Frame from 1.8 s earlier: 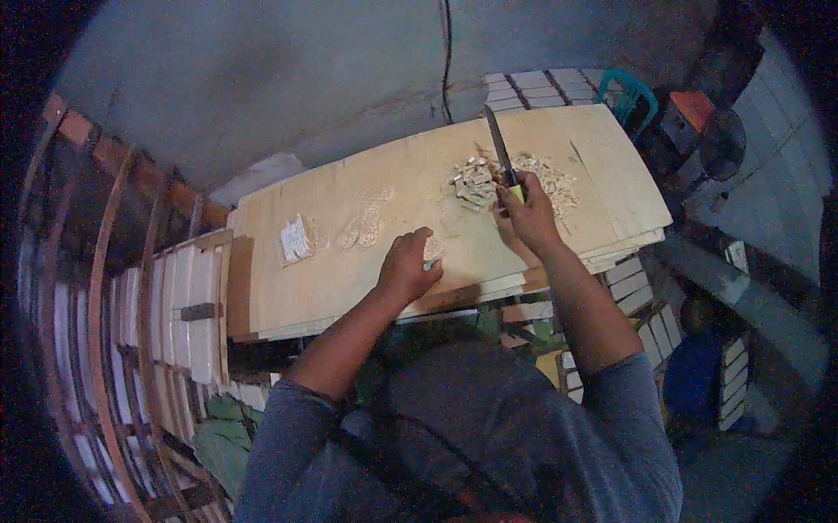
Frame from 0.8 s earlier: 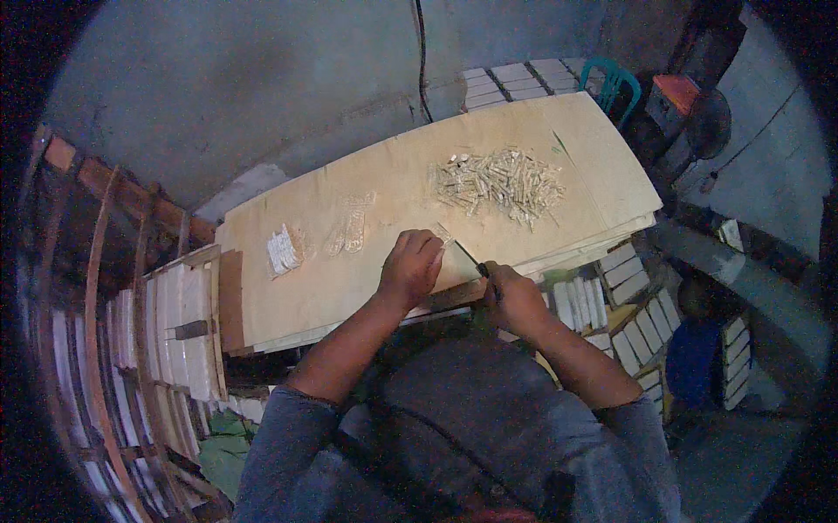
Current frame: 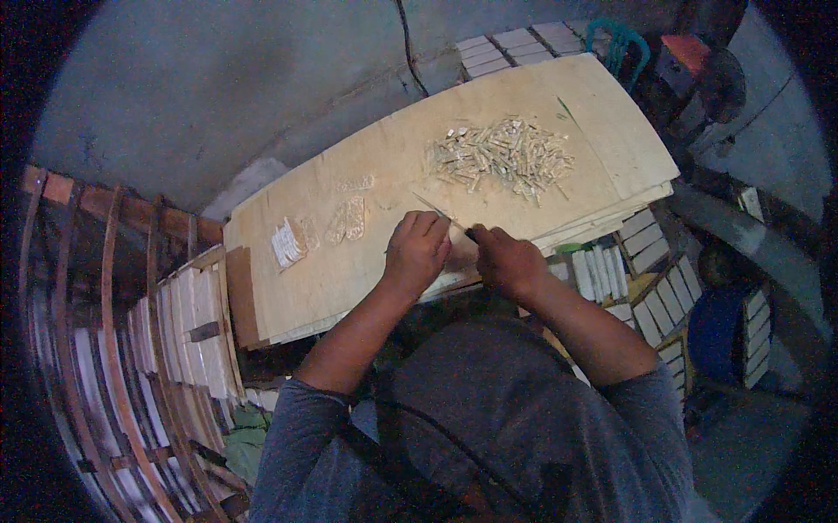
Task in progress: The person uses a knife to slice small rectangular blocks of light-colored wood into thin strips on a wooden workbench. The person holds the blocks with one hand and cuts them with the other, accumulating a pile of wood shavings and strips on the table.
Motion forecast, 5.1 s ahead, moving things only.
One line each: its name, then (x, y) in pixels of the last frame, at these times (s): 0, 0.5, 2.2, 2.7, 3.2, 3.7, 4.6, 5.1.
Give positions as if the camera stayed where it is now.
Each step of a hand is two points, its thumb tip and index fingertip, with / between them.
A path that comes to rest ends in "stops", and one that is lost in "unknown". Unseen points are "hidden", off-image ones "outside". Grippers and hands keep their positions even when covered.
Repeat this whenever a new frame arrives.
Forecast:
knife with yellow and black handle: (458, 226) (448, 223) (445, 232) (500, 214) (477, 249) (476, 249) (454, 238) (472, 252)
left hand: (443, 240)/(445, 225) (446, 238)/(444, 225) (439, 247)/(438, 233) (445, 241)/(438, 227) (444, 233)/(434, 222) (434, 255)/(425, 243) (436, 252)/(436, 237) (437, 254)/(436, 237)
right hand: (485, 257)/(479, 235) (478, 260)/(469, 230) (477, 274)/(471, 247) (516, 247)/(512, 222) (498, 276)/(492, 254) (499, 280)/(494, 255) (483, 272)/(474, 247) (499, 283)/(491, 259)

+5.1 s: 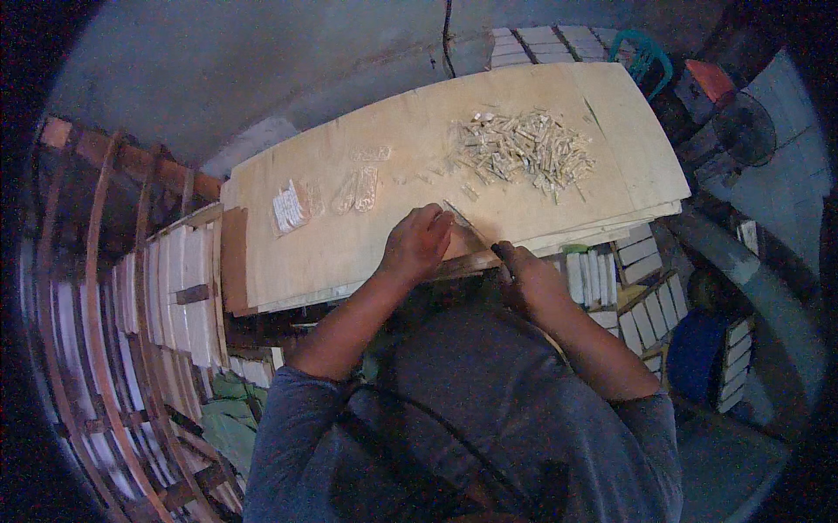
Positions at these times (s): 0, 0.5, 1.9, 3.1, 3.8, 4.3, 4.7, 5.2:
knife with yellow and black handle: (483, 239) (478, 235) (503, 249) (493, 248) (491, 243) (478, 238) (486, 228) (482, 237)
left hand: (447, 236)/(449, 219) (451, 232)/(451, 219) (464, 231)/(459, 215) (460, 233)/(462, 218) (439, 231)/(433, 210) (443, 226)/(434, 210) (417, 205)/(408, 195) (453, 228)/(446, 204)
right hand: (507, 274)/(501, 248) (503, 271)/(497, 245) (523, 289)/(520, 260) (512, 289)/(511, 258) (512, 282)/(508, 253) (503, 277)/(497, 251) (506, 261)/(501, 238) (503, 273)/(499, 248)

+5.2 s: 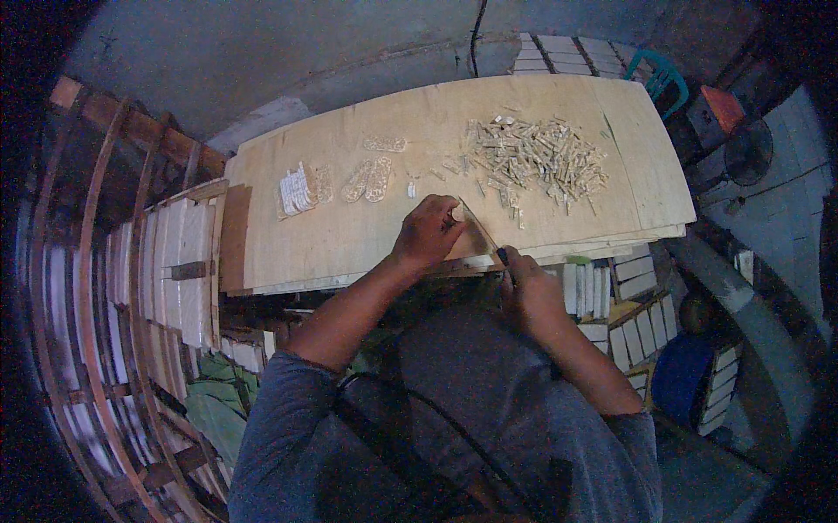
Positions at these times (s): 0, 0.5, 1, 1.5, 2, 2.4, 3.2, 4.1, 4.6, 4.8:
knife with yellow and black handle: (490, 239) (493, 231) (485, 238) (490, 231) (484, 234) (486, 238) (519, 207) (488, 219) (469, 208) (457, 203)
bunch of flat pale wood slices: (368, 180) (368, 180) (368, 180) (368, 180) (368, 180) (368, 180) (368, 180) (388, 179) (398, 148) (394, 152)
left hand: (461, 227)/(455, 203) (454, 210)/(446, 211) (459, 210)/(455, 215) (458, 208)/(451, 213) (459, 208)/(453, 213) (460, 207)/(453, 213) (465, 203)/(463, 207) (389, 196)/(379, 176) (391, 153)/(401, 130) (387, 162)/(390, 143)
right hand: (507, 277)/(505, 252) (507, 270)/(506, 245) (507, 284)/(501, 250) (510, 273)/(505, 242) (504, 269)/(500, 242) (502, 276)/(503, 249) (529, 249)/(533, 222) (508, 258)/(503, 237) (484, 236)/(484, 221) (472, 232)/(474, 215)

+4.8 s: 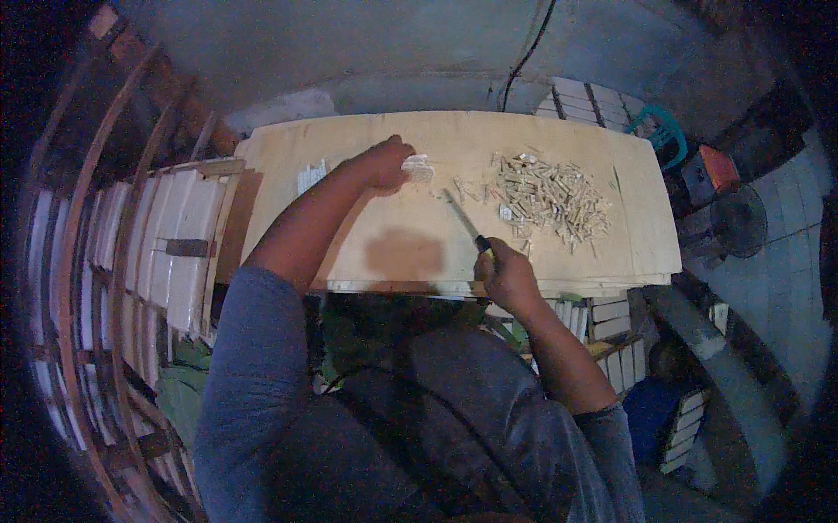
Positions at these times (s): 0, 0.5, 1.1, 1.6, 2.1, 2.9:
knife with yellow and black handle: (471, 229) (477, 242) (503, 257) (497, 249) (483, 239) (496, 264)
bunch of flat pale wood slices: (416, 169) (449, 221) (457, 229) (464, 232) stops
left hand: (406, 177)/(411, 158) (440, 232)/(439, 203) (452, 239)/(449, 212) (463, 243)/(468, 224) (463, 242)/(470, 230) (463, 242)/(467, 234)
right hand: (483, 258)/(485, 242) (489, 280)/(494, 256) (514, 294)/(516, 270) (507, 289)/(511, 260) (496, 281)/(495, 254) (507, 304)/(507, 274)

